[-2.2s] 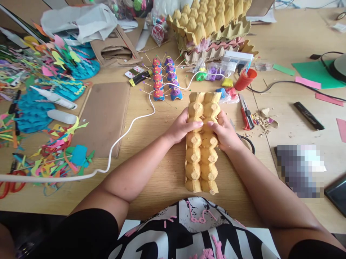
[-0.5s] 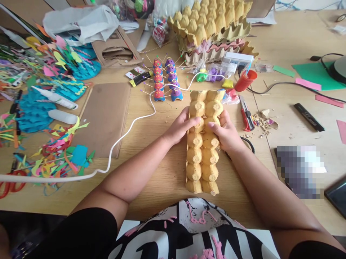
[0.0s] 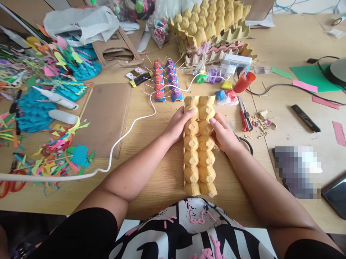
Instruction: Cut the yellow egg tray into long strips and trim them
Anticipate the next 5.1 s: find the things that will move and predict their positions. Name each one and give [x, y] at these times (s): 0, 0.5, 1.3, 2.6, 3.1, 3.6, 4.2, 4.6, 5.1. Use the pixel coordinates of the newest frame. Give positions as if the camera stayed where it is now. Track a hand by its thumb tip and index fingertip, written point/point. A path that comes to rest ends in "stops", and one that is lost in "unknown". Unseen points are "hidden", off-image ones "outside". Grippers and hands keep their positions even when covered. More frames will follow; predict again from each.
left hand: [196, 108]/[197, 109] [195, 106]/[195, 104] [199, 108]/[197, 105] [199, 106]/[199, 104] [200, 106]/[199, 105] [201, 106]/[197, 107] [199, 105]/[199, 104] [199, 104]/[199, 105] [199, 101]/[198, 104]
right hand: [210, 116]/[205, 114] [203, 100]/[205, 97] [201, 106]/[205, 103] [205, 103]/[208, 103] [204, 106]/[208, 102] [202, 108]/[208, 103] [202, 107]/[207, 102] [205, 105]/[208, 102] [205, 104]/[209, 100]

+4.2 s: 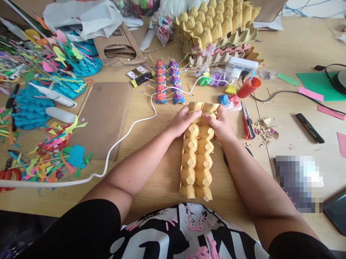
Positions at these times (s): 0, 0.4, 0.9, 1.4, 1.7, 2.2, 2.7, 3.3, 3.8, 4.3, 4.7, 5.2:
yellow egg tray strip: [198, 149] [198, 149] [199, 147] [199, 147] [200, 143] [201, 130] stops
left hand: [201, 110]/[201, 109] [201, 110]/[200, 110] [201, 107]/[200, 108] [200, 106]/[200, 106] [198, 104]/[199, 104] [200, 108]/[200, 106] [203, 108]/[199, 107] [203, 109]/[199, 108] [202, 109]/[200, 110] stops
right hand: [204, 113]/[210, 107] [207, 112]/[210, 107] [208, 111]/[211, 106] [207, 111]/[210, 105] [207, 111]/[211, 105] [221, 102]/[209, 102] [208, 108]/[208, 105] stops

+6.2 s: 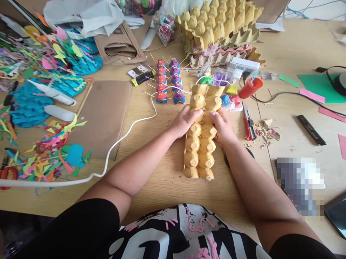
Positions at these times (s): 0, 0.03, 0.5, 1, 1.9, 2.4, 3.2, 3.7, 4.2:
yellow egg tray strip: [202, 131] [202, 131] [202, 130] [203, 130] [203, 128] [205, 124] [207, 98] [209, 94] [209, 93]
left hand: [201, 108]/[201, 108] [201, 108]/[200, 108] [201, 108]/[200, 109] [202, 108]/[201, 109] [197, 101]/[201, 104] [198, 102]/[199, 107] [205, 108]/[201, 100] [207, 113]/[200, 103] [207, 115]/[198, 103]
right hand: [210, 110]/[209, 107] [210, 110]/[209, 107] [211, 110]/[210, 108] [212, 109]/[210, 108] [219, 106]/[210, 109] [221, 104]/[214, 100] [212, 108]/[213, 106] [206, 114]/[215, 104] [203, 118]/[214, 103]

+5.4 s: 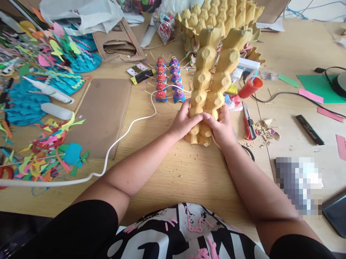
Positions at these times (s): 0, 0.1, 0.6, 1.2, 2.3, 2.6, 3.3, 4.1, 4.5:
yellow egg tray strip: [209, 90] [209, 90] [210, 90] [210, 91] [210, 92] [209, 89] [219, 76] [216, 75] [215, 76]
left hand: [207, 113]/[200, 99] [206, 112]/[201, 99] [205, 112]/[201, 99] [203, 110]/[202, 101] [204, 108]/[206, 99] [203, 107]/[201, 93] [206, 115]/[204, 101] [206, 118]/[200, 106] [204, 120]/[203, 104]
right hand: [206, 114]/[212, 99] [205, 115]/[212, 99] [208, 115]/[212, 101] [211, 112]/[214, 99] [218, 110]/[216, 94] [213, 114]/[217, 97] [215, 111]/[221, 93] [207, 115]/[210, 101] [208, 114]/[212, 103]

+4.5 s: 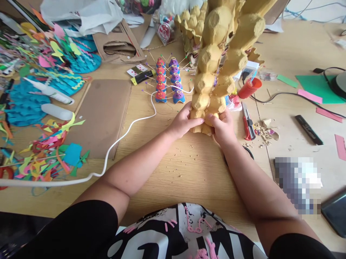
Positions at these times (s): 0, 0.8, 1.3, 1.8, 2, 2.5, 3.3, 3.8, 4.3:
yellow egg tray strip: [214, 76] [214, 75] [215, 75] [213, 76] [213, 78] [212, 78] [207, 81] [201, 75] [206, 76]
left hand: [204, 120]/[202, 104] [207, 119]/[201, 105] [205, 119]/[202, 104] [205, 119]/[200, 106] [204, 119]/[201, 105] [204, 116]/[201, 106] [199, 115]/[203, 100] [199, 114]/[198, 103] [204, 116]/[200, 105]
right hand: [207, 114]/[211, 103] [207, 115]/[211, 98] [205, 117]/[211, 103] [207, 115]/[210, 103] [207, 115]/[208, 101] [209, 114]/[208, 99] [216, 113]/[208, 105] [212, 112]/[209, 102] [207, 114]/[211, 101]

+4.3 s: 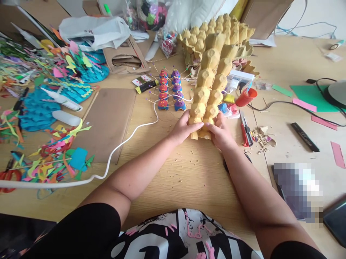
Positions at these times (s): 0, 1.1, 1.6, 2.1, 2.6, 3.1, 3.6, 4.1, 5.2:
yellow egg tray strip: [204, 88] [196, 86] [197, 85] [198, 85] [198, 84] [223, 81] [241, 101] stops
yellow egg tray strip: [220, 85] [218, 33] [218, 37] [220, 45] stops
left hand: [204, 123]/[200, 113] [201, 119]/[195, 112] [201, 119]/[196, 112] [201, 119]/[197, 111] [201, 119]/[196, 112] [212, 132]/[207, 120] [202, 123]/[200, 113] [183, 128]/[181, 114] [164, 130]/[167, 115]
right hand: [206, 121]/[209, 109] [226, 48]/[224, 55] [222, 64]/[223, 60] unknown

